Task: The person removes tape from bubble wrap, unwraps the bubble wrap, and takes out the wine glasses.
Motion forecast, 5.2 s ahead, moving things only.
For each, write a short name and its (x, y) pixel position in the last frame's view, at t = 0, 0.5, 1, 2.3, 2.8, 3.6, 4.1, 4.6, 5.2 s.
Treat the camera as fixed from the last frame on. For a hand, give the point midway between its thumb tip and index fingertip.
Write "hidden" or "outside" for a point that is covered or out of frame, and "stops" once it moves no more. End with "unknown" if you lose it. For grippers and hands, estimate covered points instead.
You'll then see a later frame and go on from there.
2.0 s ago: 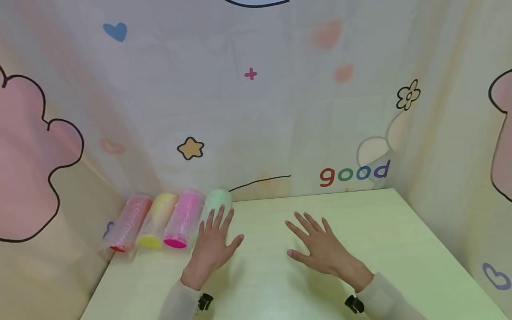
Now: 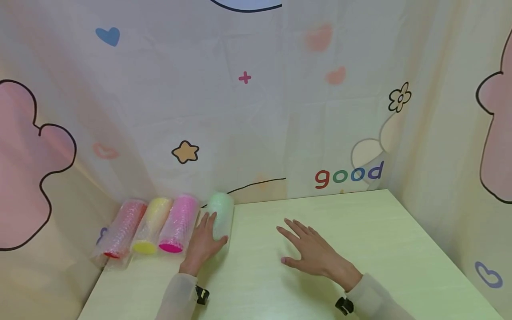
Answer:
green plastic wine glass: (219, 218) (231, 222) (242, 228) (261, 241) (268, 245) (271, 246) (272, 249) stops
clear bubble wrap sheet: (221, 220) (233, 224) (244, 230) (263, 243) (271, 246) (275, 247) (280, 251) stops
left hand: (227, 220) (235, 224) (246, 231) (264, 242) (270, 244) (273, 243) (274, 242) (278, 234) (277, 237)
right hand: (281, 237) (275, 233) (273, 234) (271, 236) (275, 232) (280, 225) (285, 225) (281, 217) (280, 216)

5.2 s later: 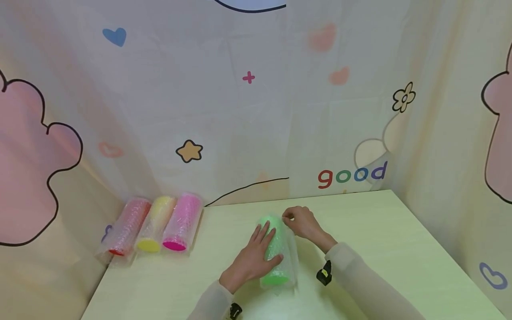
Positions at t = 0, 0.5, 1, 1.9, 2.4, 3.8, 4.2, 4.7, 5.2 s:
green plastic wine glass: (274, 250) (274, 250) (272, 252) (271, 254) (272, 254) (267, 256) (267, 256) (265, 256) (263, 259)

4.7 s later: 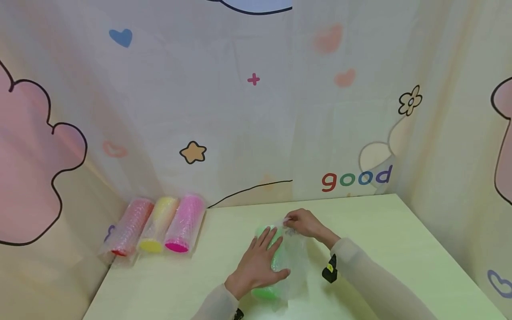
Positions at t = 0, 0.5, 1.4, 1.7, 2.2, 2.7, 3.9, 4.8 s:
green plastic wine glass: (268, 260) (266, 262) (264, 262) (262, 261) (262, 262) (260, 261) (254, 260) (260, 258)
left hand: (287, 246) (283, 249) (280, 244) (283, 247) (282, 247) (278, 247) (273, 246) (272, 241)
right hand: (285, 219) (288, 220) (285, 214) (282, 216) (289, 217) (295, 215) (304, 212) (304, 206)

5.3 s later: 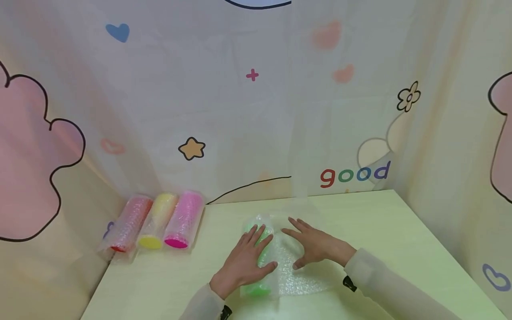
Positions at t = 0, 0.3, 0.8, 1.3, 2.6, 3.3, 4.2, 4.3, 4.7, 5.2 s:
right hand: (288, 242) (293, 245) (298, 247) stops

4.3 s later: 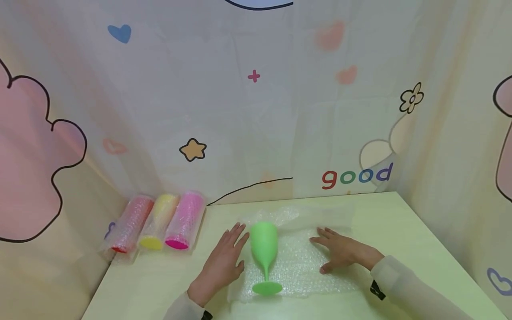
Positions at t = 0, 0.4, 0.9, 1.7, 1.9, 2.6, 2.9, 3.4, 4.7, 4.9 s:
green plastic wine glass: (265, 252) (265, 252) (265, 252) (265, 252) (265, 252) (260, 254) (259, 255) (266, 257) (230, 203) (221, 195)
left hand: (249, 242) (246, 245) (249, 256) (248, 258) (248, 250) (264, 271) (263, 272) (265, 278) (239, 219) (232, 211)

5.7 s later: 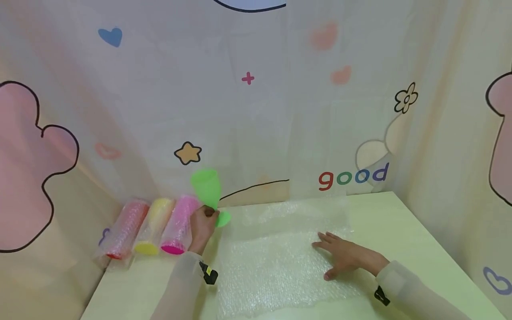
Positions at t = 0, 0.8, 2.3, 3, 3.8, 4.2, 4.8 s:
pink wine glass in bubble wrap: (179, 225) (179, 225) (179, 225) (179, 225) (183, 223) (186, 225) (193, 226)
left hand: (223, 208) (222, 210) (223, 224) (201, 219) (193, 220) (188, 220) (197, 220)

